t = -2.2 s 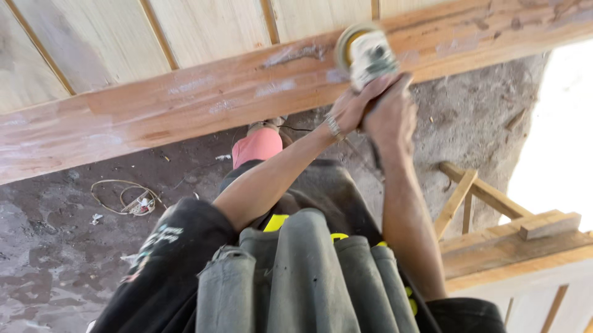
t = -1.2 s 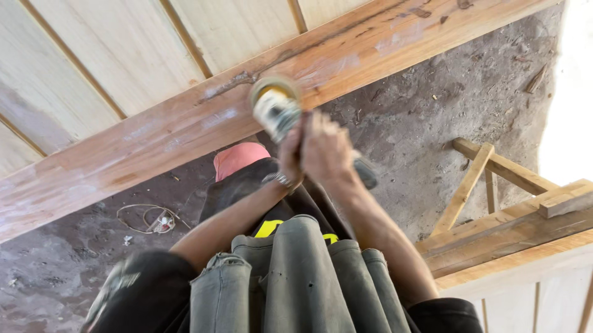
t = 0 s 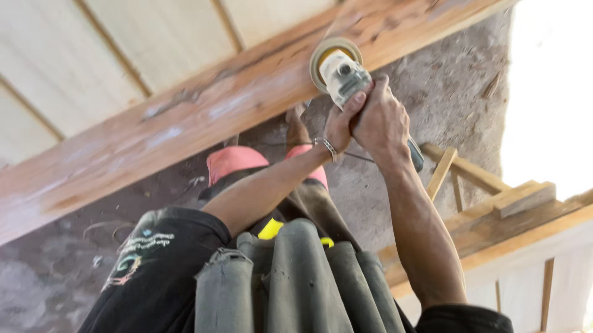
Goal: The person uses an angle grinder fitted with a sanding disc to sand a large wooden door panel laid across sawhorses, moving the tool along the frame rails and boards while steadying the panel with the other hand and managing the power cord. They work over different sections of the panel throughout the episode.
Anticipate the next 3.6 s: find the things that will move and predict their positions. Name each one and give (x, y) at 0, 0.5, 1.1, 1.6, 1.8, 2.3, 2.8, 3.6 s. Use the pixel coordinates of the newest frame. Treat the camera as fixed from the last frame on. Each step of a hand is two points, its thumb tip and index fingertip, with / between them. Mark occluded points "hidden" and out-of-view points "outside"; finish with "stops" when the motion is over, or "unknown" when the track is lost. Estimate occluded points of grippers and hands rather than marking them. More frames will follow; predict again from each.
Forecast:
angle grinder with sanding disc: (348, 83) (296, 86) (377, 42) (384, 50) (434, 21) (387, 60) (500, 21) outside
left hand: (360, 94)/(371, 83) (304, 96)/(317, 78) (400, 48)/(406, 39) (407, 61)/(412, 52) (454, 34)/(458, 28) (403, 75)/(408, 65) (510, 43)/(507, 45) outside
right hand: (356, 104)/(375, 91) (322, 106)/(327, 86) (399, 56)/(411, 47) (403, 69)/(420, 49) (448, 45)/(467, 31) (408, 80)/(422, 62) (496, 46)/(524, 36) outside

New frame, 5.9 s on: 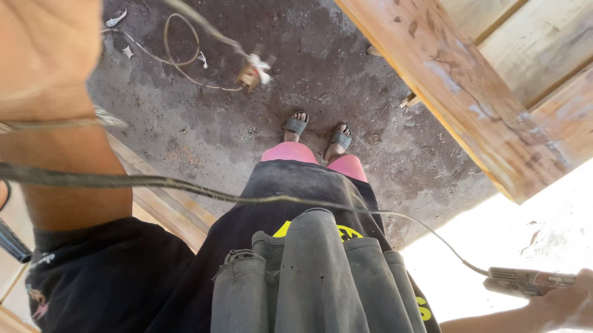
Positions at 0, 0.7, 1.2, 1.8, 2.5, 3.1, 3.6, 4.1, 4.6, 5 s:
angle grinder with sanding disc: (542, 284) (482, 211) (416, 149) (445, 197) (466, 190) (500, 194) (486, 179) (483, 171) (510, 220) (489, 194)
black grinder power cord: (232, 198) (384, 120) outside (409, 34) (489, 58) (500, 42) (502, 169) hidden hidden hidden
thin pale extension cord with socket: (243, 72) outside (401, 23) (489, 27) outside hidden hidden hidden hidden hidden
left hand: outside/(65, 16) (455, 5)/(419, 29) outside outside outside/(474, 11) outside/(455, 7) (370, 170)/(380, 164) (490, 173)/(461, 189) (522, 229)/(492, 235) (494, 217)/(479, 215)
right hand: (580, 282)/outside (457, 215)/(480, 226) (405, 166)/(427, 174) (432, 201)/(452, 219) (454, 204)/(477, 213) (483, 199)/(509, 212) (466, 188)/(487, 204) (469, 175)/(487, 197) (485, 218)/(502, 237) (472, 205)/(492, 218)

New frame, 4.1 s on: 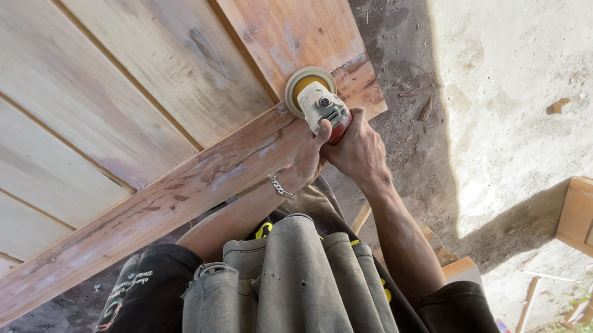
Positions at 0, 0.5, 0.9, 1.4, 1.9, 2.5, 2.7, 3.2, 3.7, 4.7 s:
angle grinder with sanding disc: (324, 111) (394, 86) (353, 108) (364, 106) (385, 89) (339, 103) (414, 61) (449, 98) (398, 122) (362, 122)
left hand: (323, 123)/(342, 117) (400, 106)/(406, 105) (375, 129)/(374, 120) (382, 127)/(382, 120) (407, 109)/(411, 103) (359, 118)/(364, 110) (425, 89)/(419, 97) (365, 116)/(359, 67) (326, 90)/(323, 47) (295, 7)/outside
right hand: (320, 142)/(354, 117) (380, 115)/(409, 102) (357, 135)/(380, 116) (356, 134)/(385, 120) (390, 115)/(411, 104) (351, 125)/(371, 110) (405, 88)/(430, 81) (422, 122)/(459, 112) (375, 147)/(406, 136) (361, 147)/(391, 127)

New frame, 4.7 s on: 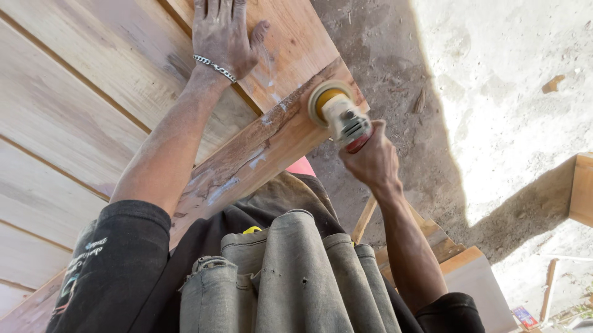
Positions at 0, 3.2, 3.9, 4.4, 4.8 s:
angle grinder with sanding disc: (347, 122) (338, 59) (318, 73) (320, 51) outside
right hand: (348, 147)/(375, 124) (313, 84)/(352, 62) (304, 103)/(338, 83) (306, 84)/(338, 60) (276, 38)/(316, 12)

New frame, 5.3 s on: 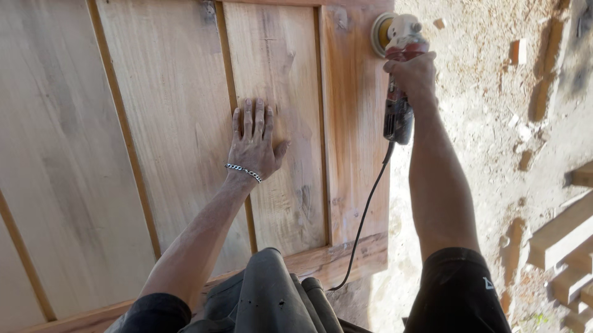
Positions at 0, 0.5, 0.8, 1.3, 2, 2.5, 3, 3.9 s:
angle grinder with sanding disc: (405, 48) (371, 21) (380, 5) (377, 4) (369, 24) (398, 16) outside outside
right hand: (380, 64)/(420, 51) (357, 44)/(388, 18) (361, 37)/(377, 16) (359, 33)/(389, 2) (362, 50)/(393, 22) (377, 48)/(408, 23) outside outside

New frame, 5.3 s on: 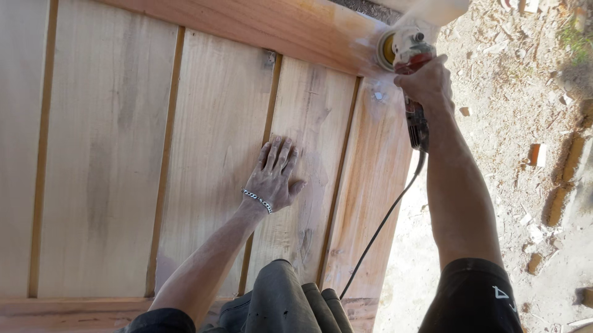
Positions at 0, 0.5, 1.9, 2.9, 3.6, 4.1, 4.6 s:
angle grinder with sanding disc: (412, 56) (394, 64) (381, 206) (427, 97) (416, 69) (349, 22) (389, 45)
black grinder power cord: (382, 224) (382, 224) (382, 224) (382, 224) (484, 130) hidden hidden
left hand: (305, 181)/(294, 146) (305, 181)/(294, 146) (304, 182)/(288, 149) (316, 241)/(274, 246) (390, 127)/(386, 126) (363, 27)/(363, 39) (414, 50)/(406, 60)
right hand: (394, 81)/(433, 58) (380, 88)/(412, 70) (383, 231)/(401, 207) (423, 125)/(439, 87) (412, 95)/(429, 72) (355, 56)/(373, 39) (397, 76)/(416, 66)

